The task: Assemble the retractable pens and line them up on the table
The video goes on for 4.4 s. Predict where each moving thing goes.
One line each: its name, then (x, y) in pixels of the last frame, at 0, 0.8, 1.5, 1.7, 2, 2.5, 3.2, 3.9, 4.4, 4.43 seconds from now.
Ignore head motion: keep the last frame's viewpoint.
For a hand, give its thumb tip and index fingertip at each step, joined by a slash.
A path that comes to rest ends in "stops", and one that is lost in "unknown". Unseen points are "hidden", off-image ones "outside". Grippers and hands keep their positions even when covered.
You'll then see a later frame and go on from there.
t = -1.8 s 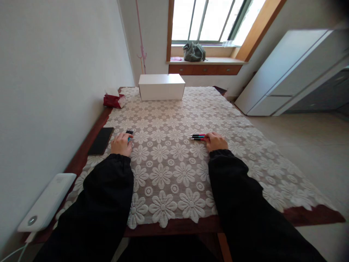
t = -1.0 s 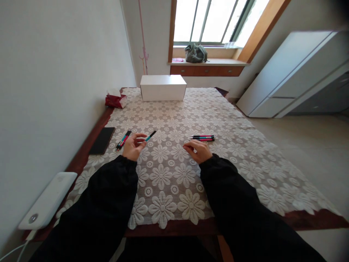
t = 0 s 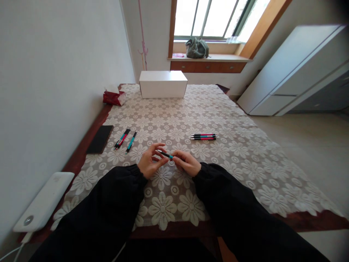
teal and black retractable pen: (168, 156) (171, 158) (171, 161) (170, 164) (170, 163) (176, 156) (182, 150) (194, 149) stops
left hand: (168, 160)/(165, 147) (166, 161)/(168, 157) (165, 160)/(163, 167) (165, 159)/(160, 169) (165, 159)/(159, 169) (163, 156)/(165, 156) (160, 155)/(162, 157) (163, 159)/(166, 158) (161, 157)/(165, 156) (161, 157)/(165, 156)
right hand: (172, 158)/(171, 162) (171, 161)/(170, 159) (170, 161)/(170, 161) (169, 163)/(168, 161) (170, 161)/(170, 161) (175, 156)/(172, 156) (184, 150)/(178, 149) (175, 158)/(171, 159) (177, 156)/(174, 157) (177, 156)/(174, 157)

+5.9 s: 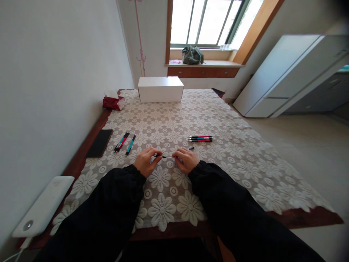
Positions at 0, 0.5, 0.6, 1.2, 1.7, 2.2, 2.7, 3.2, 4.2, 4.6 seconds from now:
black pen grip section: (160, 156) (158, 155) (160, 155) (158, 153) (159, 153) (152, 148) (152, 157) (150, 159) (152, 160) (153, 161)
left hand: (161, 157)/(162, 156) (160, 155)/(159, 155) (160, 156)/(159, 152) (158, 154)/(154, 145) (158, 153)/(154, 148) (150, 146)/(147, 142) (156, 155)/(156, 152) (150, 162)/(153, 162) (159, 163)/(158, 162) (158, 163)/(158, 162)
right hand: (176, 158)/(172, 159) (174, 160)/(171, 161) (174, 161)/(171, 161) (172, 163)/(169, 162) (168, 168)/(167, 166) (172, 165)/(169, 164) (175, 162)/(171, 162) stops

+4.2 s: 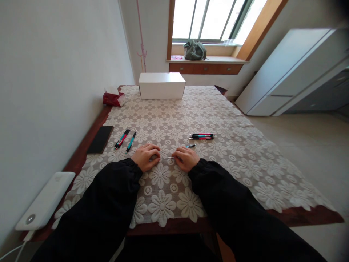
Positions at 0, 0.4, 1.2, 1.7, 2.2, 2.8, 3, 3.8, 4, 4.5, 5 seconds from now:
left hand: (160, 159)/(159, 159) (158, 160)/(159, 159) (153, 161)/(158, 158) (156, 162)/(160, 158) (158, 161)/(160, 158) (160, 161)/(159, 158) (160, 161)/(159, 158) (159, 160)/(159, 159) (159, 160)/(159, 160) stops

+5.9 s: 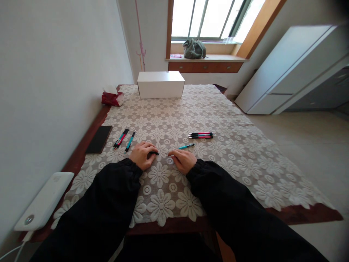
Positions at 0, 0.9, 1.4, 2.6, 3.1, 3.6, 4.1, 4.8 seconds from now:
teal and black retractable pen: (186, 147) (186, 147) (186, 147) (186, 147) (186, 147) (186, 147) (179, 147) (175, 152)
black pen grip section: (154, 153) (158, 154) (159, 156) (158, 152) (161, 156) (164, 160) (159, 153) (159, 154)
left hand: (155, 155)/(158, 153) (158, 156)/(162, 155) (159, 158)/(164, 156) (159, 155)/(161, 153) (161, 159)/(164, 156) (165, 163)/(167, 159) (159, 155)/(161, 154) (160, 156)/(162, 155)
right hand: (172, 158)/(168, 157) (173, 158)/(168, 157) (173, 158)/(168, 157) (176, 152)/(175, 152) (171, 157)/(170, 159) (170, 159)/(167, 158) (179, 150)/(173, 148) (176, 154)/(174, 154)

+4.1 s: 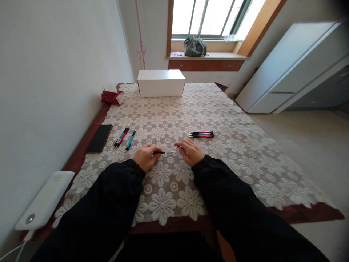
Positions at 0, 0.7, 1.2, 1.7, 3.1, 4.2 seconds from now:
teal and black retractable pen: (180, 147) (177, 152) (170, 156) stops
left hand: (159, 155)/(162, 154) (160, 156)/(162, 155) (163, 159)/(166, 158) stops
right hand: (180, 149)/(174, 148) (177, 153)/(174, 154) (171, 158)/(168, 157) stops

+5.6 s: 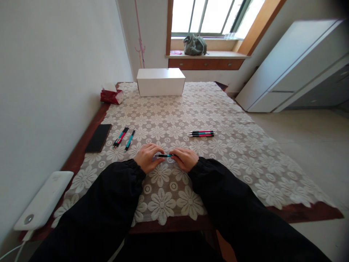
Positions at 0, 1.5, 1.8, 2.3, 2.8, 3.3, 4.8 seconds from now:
teal and black retractable pen: (168, 156) (169, 159) (167, 152) (167, 151) (189, 141) (202, 138) (203, 138)
teal and black retractable pen: (130, 140) (130, 140) (130, 140) (130, 140) (130, 140) (132, 134) (159, 148)
left hand: (164, 159)/(163, 155) (166, 160)/(165, 159) (161, 152)/(160, 152) (160, 151)/(160, 152) (156, 148)/(155, 145) (139, 140)/(138, 138) (162, 148)/(160, 144)
right hand: (172, 156)/(169, 156) (170, 158)/(171, 159) (173, 154)/(171, 151) (176, 152)/(174, 151) (196, 141)/(194, 140) (208, 139)/(208, 137) (176, 150)/(176, 150)

